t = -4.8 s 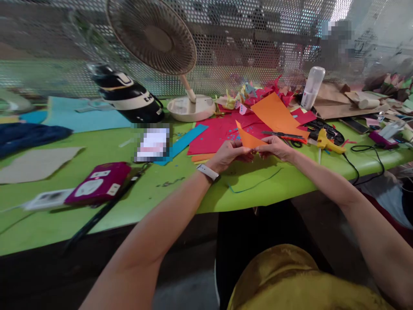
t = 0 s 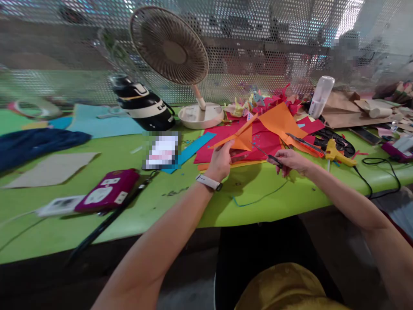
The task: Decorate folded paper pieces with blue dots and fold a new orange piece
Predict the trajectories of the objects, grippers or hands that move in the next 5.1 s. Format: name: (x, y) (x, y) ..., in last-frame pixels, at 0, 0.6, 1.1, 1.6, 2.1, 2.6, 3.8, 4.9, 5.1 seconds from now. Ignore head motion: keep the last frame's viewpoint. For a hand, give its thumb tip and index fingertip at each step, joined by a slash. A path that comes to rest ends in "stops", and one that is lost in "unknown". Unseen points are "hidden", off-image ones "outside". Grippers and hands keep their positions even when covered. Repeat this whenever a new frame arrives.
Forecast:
folded orange paper: (241, 139) (240, 136) (246, 138) (248, 139) (249, 138) (249, 136) (252, 138) (257, 141) (257, 140)
left hand: (236, 140)/(236, 140) (230, 140)/(235, 137) (237, 142)/(241, 140) (239, 142)/(243, 138) (239, 142)/(243, 139) (239, 141)/(242, 138) (242, 142)/(245, 141) (247, 145)/(252, 142) (247, 144)/(252, 141)

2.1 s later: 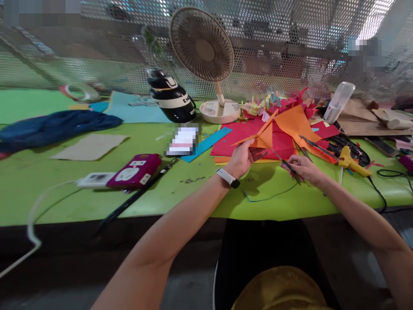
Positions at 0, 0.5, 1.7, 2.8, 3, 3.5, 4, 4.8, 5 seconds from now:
folded orange paper: (264, 137) (265, 136) (267, 137) (272, 140) (272, 140) (272, 141) (271, 142) (272, 148) (272, 149)
black scissors: (286, 164) (287, 163) (286, 162) (286, 162) (286, 161) (287, 162) (287, 162) (310, 158) (313, 161)
left hand: (254, 140)/(258, 137) (254, 140)/(258, 137) (257, 140)/(260, 139) (261, 143)/(266, 141) (262, 143)/(267, 140) (262, 143)/(267, 141) (263, 143)/(266, 143) (264, 144)/(266, 145) (266, 146)/(267, 149)
right hand: (279, 165)/(289, 169) (280, 165)/(289, 167) (280, 166)/(288, 167) (280, 165)/(288, 167) (280, 164)/(288, 167) (280, 164)/(288, 167) (280, 165)/(289, 167) (316, 164)/(318, 163) (314, 162)/(313, 158)

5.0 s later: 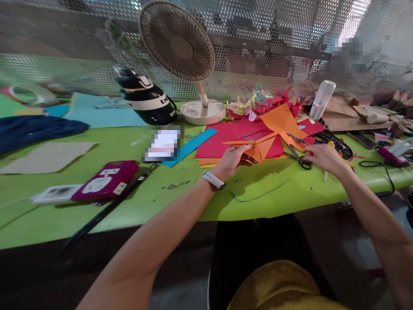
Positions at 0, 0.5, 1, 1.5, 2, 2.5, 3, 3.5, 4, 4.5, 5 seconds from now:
folded orange paper: (259, 148) (260, 153) (262, 171) (264, 173) (264, 172) (266, 173) (267, 168) (267, 168) (261, 172) (258, 176) (262, 176)
left hand: (253, 145)/(254, 148) (251, 144)/(251, 137) (258, 169)/(258, 165) (259, 169)/(256, 170) (257, 169)/(258, 168) (259, 175)/(262, 174) (263, 181)/(268, 173) (264, 180)/(268, 173) (249, 173)/(257, 170) (247, 174)/(255, 173) (252, 178)/(254, 177)
right hand: (302, 158)/(301, 154) (278, 156)/(266, 157) (272, 171)/(266, 173) (269, 168)/(268, 167) (268, 168)/(267, 162) (269, 165)/(265, 158) (266, 164)/(264, 160) (276, 178)/(267, 170) (271, 180)/(266, 171) (268, 176)/(265, 173) (269, 176)/(269, 177)

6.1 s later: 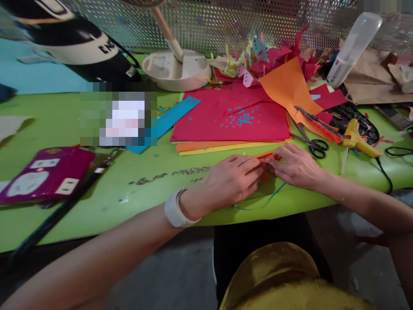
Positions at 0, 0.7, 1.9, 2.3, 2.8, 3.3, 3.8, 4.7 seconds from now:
left hand: (259, 178)/(261, 170) (262, 183)/(261, 177) (260, 181)/(262, 176) (259, 182)/(261, 175) (280, 166)/(255, 181) (270, 167)/(254, 178) (256, 152)/(256, 155) (253, 167)/(264, 158)
right hand: (271, 169)/(266, 162) (274, 178)/(268, 162) (282, 163)/(293, 165) (270, 167)/(284, 167) (272, 165)/(283, 168) (270, 166)/(283, 167) (272, 165)/(284, 168) (262, 168)/(260, 168)

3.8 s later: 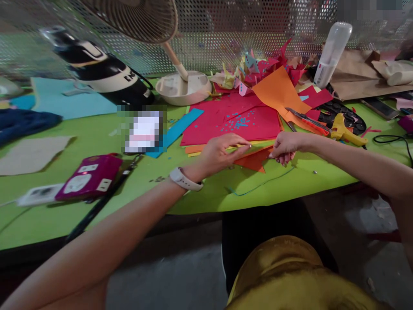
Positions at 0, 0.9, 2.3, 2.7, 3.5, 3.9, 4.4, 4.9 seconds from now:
left hand: (250, 148)/(252, 152) (250, 163)/(260, 155) (244, 154)/(248, 154) (245, 155)/(248, 154) (252, 177)/(257, 165) (253, 178)/(257, 161) (253, 173)/(255, 158) (252, 177)/(256, 158)
right hand: (267, 160)/(277, 162) (258, 163)/(257, 164) (265, 163)/(258, 161) (256, 159)/(260, 161) (260, 154)/(260, 154) (266, 165)/(262, 159) (264, 172)/(257, 161) (264, 170)/(260, 158)

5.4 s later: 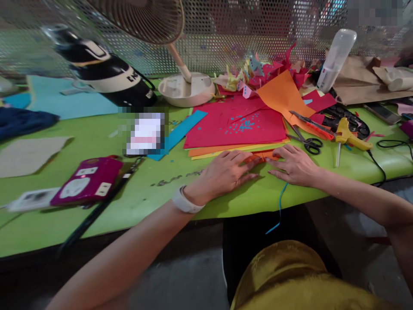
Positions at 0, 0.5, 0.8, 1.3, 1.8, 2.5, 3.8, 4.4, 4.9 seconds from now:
left hand: (256, 176)/(260, 159) (258, 165)/(262, 160) (258, 166)/(260, 161) (253, 167)/(261, 162) (252, 168)/(261, 162) (256, 176)/(261, 164) (257, 177)/(261, 164) stops
right hand: (270, 173)/(265, 162) (275, 170)/(271, 163) (273, 174)/(265, 162) (270, 178)/(263, 163) (270, 179)/(264, 164) (270, 179)/(263, 162) (271, 177)/(266, 165) (271, 158)/(275, 159) (265, 165)/(274, 167)

